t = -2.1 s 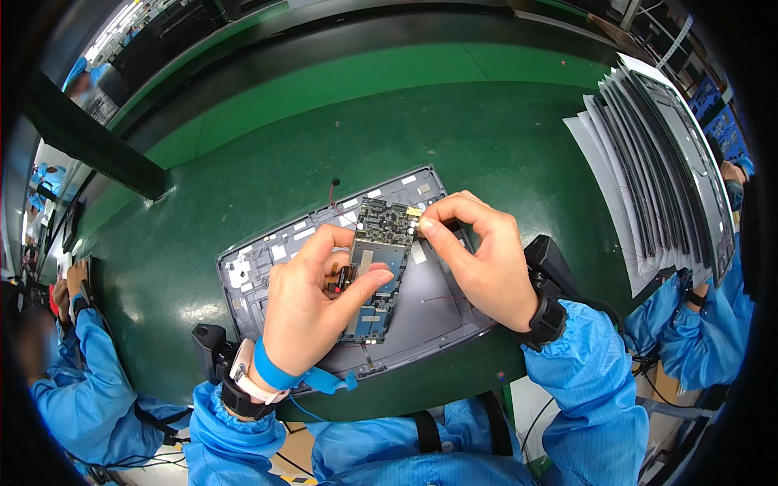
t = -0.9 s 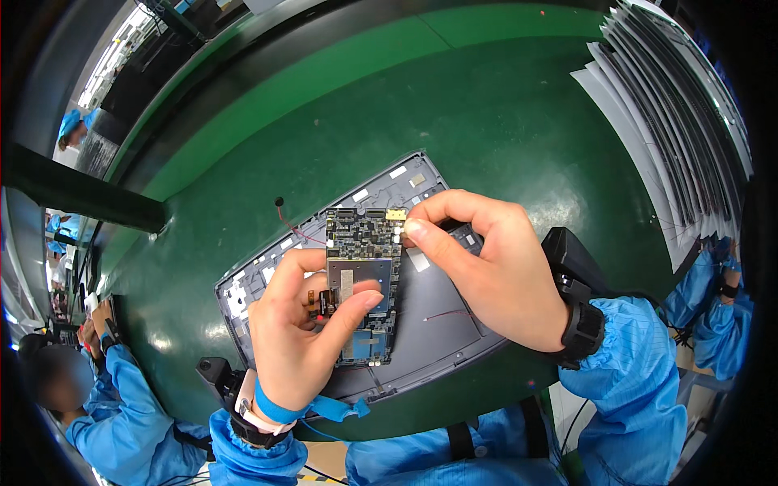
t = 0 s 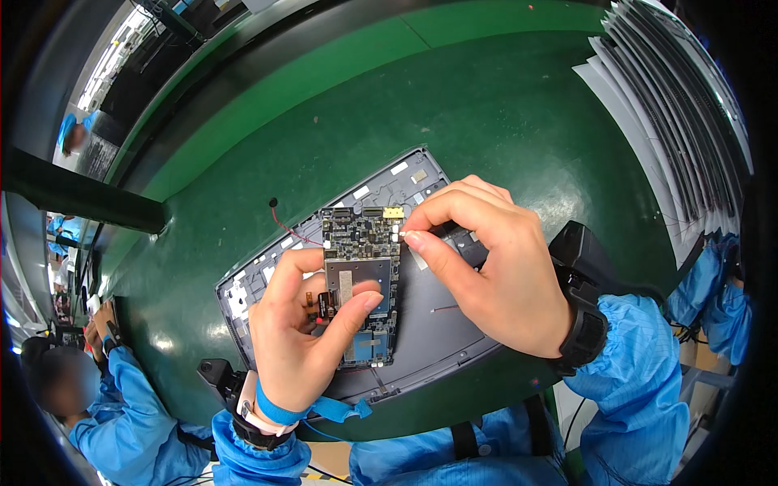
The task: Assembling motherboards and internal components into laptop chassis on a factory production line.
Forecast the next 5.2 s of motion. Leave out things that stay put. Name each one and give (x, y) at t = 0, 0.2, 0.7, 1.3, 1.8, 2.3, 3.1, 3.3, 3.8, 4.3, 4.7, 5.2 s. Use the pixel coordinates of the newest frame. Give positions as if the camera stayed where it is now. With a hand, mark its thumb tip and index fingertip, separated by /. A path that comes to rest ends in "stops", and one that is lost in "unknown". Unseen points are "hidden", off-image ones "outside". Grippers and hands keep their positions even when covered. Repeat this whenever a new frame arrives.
motherboard with metal shield: (360, 284) (363, 285) (365, 286) (365, 287) (366, 292) (366, 288) (367, 288) (366, 286) (362, 281) (366, 291) stops
left hand: (370, 294)/(338, 262) (373, 295)/(340, 261) (374, 297)/(343, 259) (373, 298)/(350, 252) (367, 301)/(356, 258) (366, 296)/(353, 252) (368, 296)/(356, 247) (367, 293)/(354, 243) (362, 284)/(345, 238) (363, 287)/(308, 216) (381, 310)/(381, 304) (378, 312)/(374, 292)
right hand: (422, 239)/(425, 232) (422, 237)/(426, 235) (426, 236)/(429, 237) (424, 239)/(425, 238) (426, 249)/(424, 244) (426, 249)/(423, 244) (427, 242)/(424, 230) (429, 246)/(429, 226) (461, 307)/(462, 299) (424, 293)/(426, 281) (419, 297)/(417, 288) (424, 299)/(414, 288)

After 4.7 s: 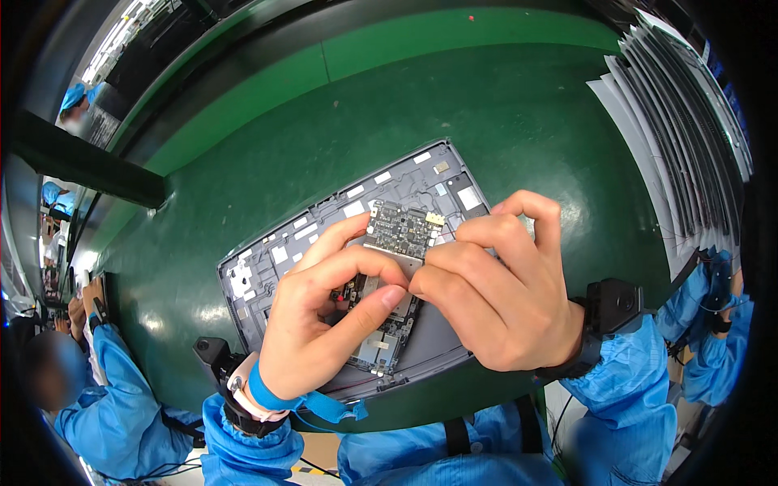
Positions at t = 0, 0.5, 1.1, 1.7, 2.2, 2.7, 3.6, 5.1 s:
motherboard with metal shield: (389, 279) (385, 277) (380, 277) (381, 276) (385, 276) (375, 276) (318, 234) (322, 236)
left hand: (394, 297)/(395, 290) (390, 300)/(388, 278) (385, 296)/(370, 215) (389, 297)/(355, 195) (384, 300)/(355, 195) (390, 301)/(361, 191) (322, 228)/(323, 196) (346, 252)/(341, 210)
right hand: (434, 286)/(435, 275) (436, 288)/(432, 275) (453, 237)/(455, 232) unknown

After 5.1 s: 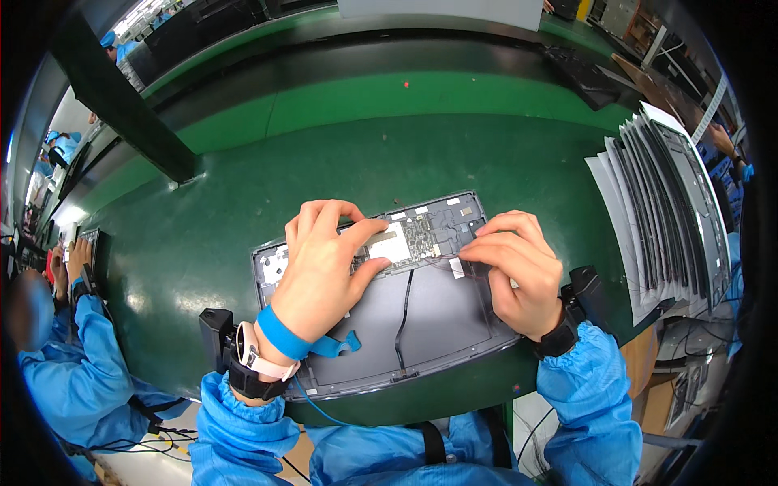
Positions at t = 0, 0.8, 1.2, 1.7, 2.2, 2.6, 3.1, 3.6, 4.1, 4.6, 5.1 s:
motherboard with metal shield: (389, 244) (323, 271) (323, 271) (323, 271) (323, 271) (358, 262) (506, 101) (286, 60) (190, 89) stops
gray laptop chassis: (389, 298) (389, 298) (389, 298) (389, 298) (389, 298) (396, 296) (464, 179) (279, 87) (190, 107) stops
gray laptop chassis: (587, 75) (587, 75) (587, 75) (587, 75) (587, 75) (587, 75) (587, 75) (587, 75) (587, 75) (529, 57) (544, 72)
left hand: (376, 264)/(381, 229) (279, 191)/(283, 178) (280, 192)/(285, 182) (268, 196)/(274, 186) (288, 197)/(295, 192) (293, 190)/(301, 187) (224, 184)/(214, 169) (270, 202)/(252, 174) (272, 201)/(260, 175) (265, 210)/(254, 186) (266, 203)/(260, 180)
right hand: (491, 261)/(473, 255) (345, 278)/(324, 256) (341, 285)/(319, 271) (336, 281)/(323, 270) (528, 251)/(521, 225) (499, 268)/(480, 271) (515, 159)/(490, 166) (344, 78)/(333, 89) (480, 80)/(492, 59) (474, 77)/(475, 78) (438, 106)/(437, 94)

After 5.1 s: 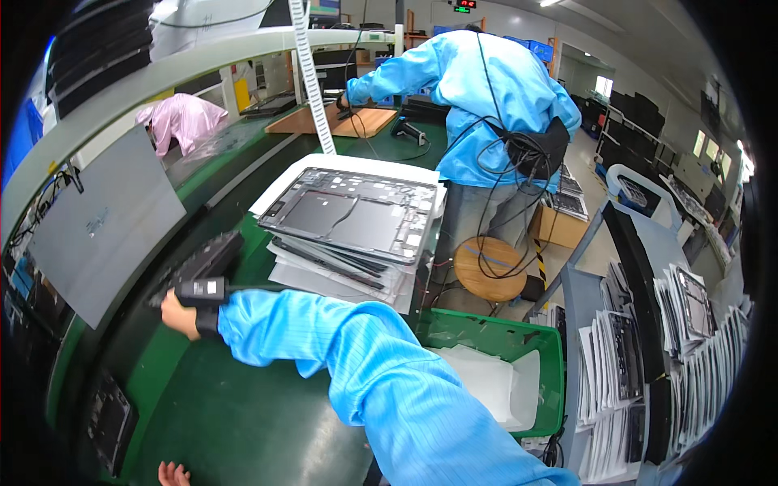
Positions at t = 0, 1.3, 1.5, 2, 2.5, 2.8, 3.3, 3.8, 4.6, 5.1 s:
gray laptop chassis: (198, 270) (230, 457) (237, 450) (246, 444) (269, 473) (275, 472) stops
motherboard with metal shield: hidden (178, 429) (178, 429) (178, 429) (178, 429) (178, 429) (194, 453) (190, 460) (208, 461) (201, 458)
left hand: (177, 472)/(162, 462) (175, 479)/(148, 455) outside/(161, 459) (186, 470)/(176, 460) (188, 477)/(199, 481) (190, 464)/(187, 464) (208, 457)/(187, 446) (204, 463)/(196, 451) (235, 471)/(226, 460) (229, 471)/(218, 459)
right hand: (190, 326)/(183, 318) (242, 413)/(232, 391) (255, 400)/(255, 370) (274, 385)/(251, 361) (300, 411)/(272, 395) (306, 399)/(293, 397) (306, 425)/(302, 423) (284, 426)/(279, 426) (265, 418)/(261, 418) (264, 419)/(260, 419)

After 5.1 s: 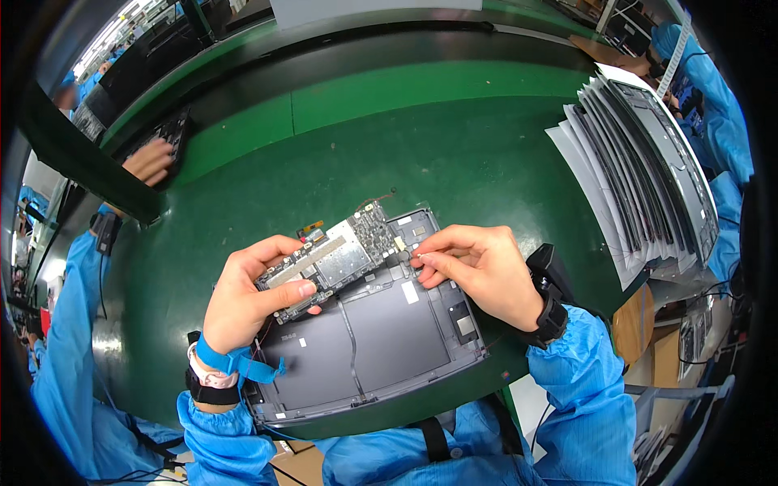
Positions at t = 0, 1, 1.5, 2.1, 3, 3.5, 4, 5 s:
motherboard with metal shield: (333, 262) (398, 271) (391, 277) (390, 277) (397, 276) (394, 280) (391, 281) (377, 302)
left hand: (315, 285)/(312, 258) (359, 307)/(348, 260) (369, 317)/(369, 273) (370, 317)/(366, 283) (374, 330)/(363, 238) (373, 333)/(363, 239) (370, 335)/(358, 239) (356, 308)/(342, 219)
right hand: (427, 258)/(417, 253) (428, 257)/(422, 257) (428, 258)/(422, 257) (426, 260)/(423, 259) (426, 255)/(420, 253) (426, 256)/(418, 254) (423, 255)/(417, 253) (539, 315)/(528, 296)

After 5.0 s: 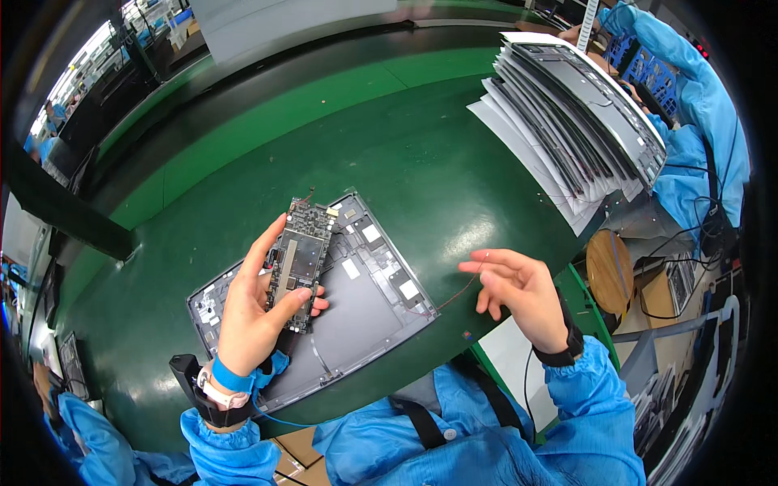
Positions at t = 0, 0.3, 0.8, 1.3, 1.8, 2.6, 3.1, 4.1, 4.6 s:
motherboard with metal shield: (299, 264) (299, 265) (306, 266) (317, 273) (317, 275) (301, 279) (305, 275) (285, 271) (277, 272)
left hand: (307, 294)/(282, 218) (308, 296)/(283, 220) (313, 297)/(290, 220) (321, 310)/(303, 227) (322, 313)/(306, 229) (301, 317)/(284, 235) (305, 314)/(289, 234) (280, 301)/(254, 221) (262, 282)/(255, 260)
right hand: (485, 273)/(472, 258) (474, 248)/(454, 241) (380, 260)/(375, 262) (367, 249)/(359, 252) (365, 251)/(359, 256) (345, 250)/(340, 250) (350, 245)/(344, 248) (355, 260)/(356, 252) (346, 281)/(329, 268)

